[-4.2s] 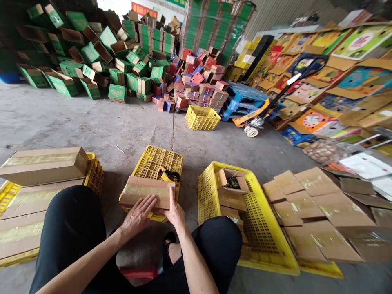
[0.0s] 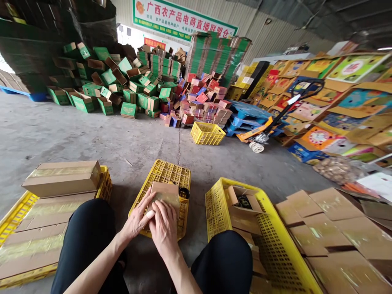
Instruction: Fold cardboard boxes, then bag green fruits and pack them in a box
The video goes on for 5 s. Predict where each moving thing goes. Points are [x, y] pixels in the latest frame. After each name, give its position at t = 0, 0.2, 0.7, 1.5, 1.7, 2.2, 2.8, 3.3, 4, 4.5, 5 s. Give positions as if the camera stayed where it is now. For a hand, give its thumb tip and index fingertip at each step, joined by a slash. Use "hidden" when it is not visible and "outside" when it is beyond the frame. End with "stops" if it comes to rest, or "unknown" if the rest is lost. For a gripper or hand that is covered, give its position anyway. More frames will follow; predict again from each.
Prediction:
left hand: [153, 209]/[155, 192] [155, 209]/[155, 191] [168, 214]/[168, 194] [176, 226]/[175, 198] [174, 226]/[174, 198] [175, 225]/[176, 199] [173, 224]/[176, 206] [175, 224]/[175, 207] [160, 220]/[159, 198] [155, 217]/[155, 203] [159, 216]/[160, 196]
right hand: [153, 215]/[152, 202] [164, 216]/[163, 203] [175, 203]/[178, 185] [178, 194]/[175, 188] [176, 196]/[175, 186] [176, 207]/[177, 192] [177, 197]/[176, 186] [175, 194]/[172, 189] stops

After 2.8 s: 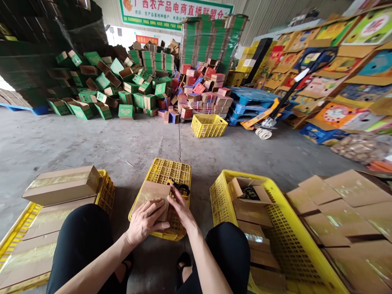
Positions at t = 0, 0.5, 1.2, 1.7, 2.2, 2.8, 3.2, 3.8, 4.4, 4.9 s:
left hand: [166, 224]/[168, 205] [167, 224]/[167, 206] [152, 220]/[150, 198] [147, 218]/[146, 203] [152, 216]/[151, 196] [156, 221]/[156, 202] [166, 221]/[164, 198] [164, 222]/[165, 206] [169, 222]/[170, 202] [152, 217]/[155, 200]

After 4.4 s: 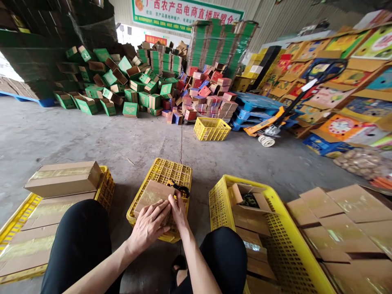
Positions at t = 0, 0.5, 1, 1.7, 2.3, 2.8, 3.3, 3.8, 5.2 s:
taped brown cardboard box: [154, 203] [154, 206] [156, 207] [156, 209] [146, 208] [157, 215] [154, 214] stops
left hand: [168, 224]/[171, 204] [152, 218]/[156, 201] [158, 208]/[156, 191] [158, 213]/[153, 191] [136, 209]/[135, 190] [131, 204]/[136, 201] [129, 204]/[134, 203] [128, 203]/[135, 205] [152, 226]/[147, 207]

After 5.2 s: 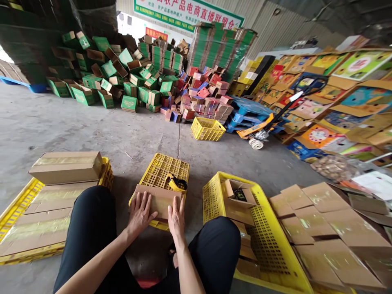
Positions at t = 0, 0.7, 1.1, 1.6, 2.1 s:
left hand: [156, 211]/[151, 195] [156, 215]/[159, 202] [152, 215]/[157, 205] [143, 209]/[138, 195] [155, 216]/[158, 203]
right hand: [169, 206]/[176, 197] [162, 216]/[160, 203] [165, 219]/[167, 206] [163, 217]/[174, 205] [161, 219]/[161, 204]

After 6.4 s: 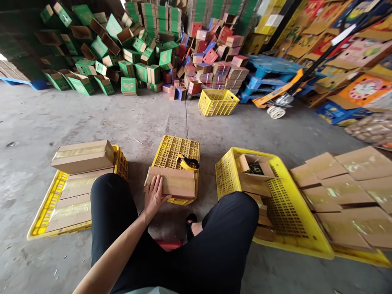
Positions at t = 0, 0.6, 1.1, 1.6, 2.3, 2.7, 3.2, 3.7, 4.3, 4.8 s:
left hand: [169, 193]/[162, 177] [169, 193]/[162, 177] [165, 191]/[164, 178] [168, 193]/[165, 179] [175, 196]/[176, 179] [161, 191]/[157, 175] [159, 189]/[161, 177] [167, 191]/[160, 175] [179, 195]/[181, 179] [162, 193]/[156, 177]

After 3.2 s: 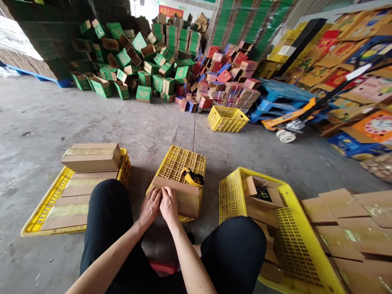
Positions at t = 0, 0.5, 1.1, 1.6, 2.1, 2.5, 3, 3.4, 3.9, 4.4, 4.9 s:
left hand: [160, 202]/[164, 189] [168, 206]/[163, 187] [180, 212]/[184, 195] [163, 208]/[159, 189] [162, 208]/[161, 191] [163, 207]/[162, 190] [162, 206]/[165, 192] [164, 207]/[165, 191] [164, 207]/[165, 192] [166, 201]/[161, 186] [179, 208]/[178, 193]
right hand: [164, 196]/[160, 187] [192, 204]/[191, 195] [191, 205]/[191, 195] [183, 208]/[186, 198] [176, 208]/[178, 198] [184, 210]/[190, 200] [168, 205]/[169, 195] [179, 208]/[188, 198] [176, 207]/[181, 196] [189, 202]/[195, 194] [185, 202]/[195, 194]

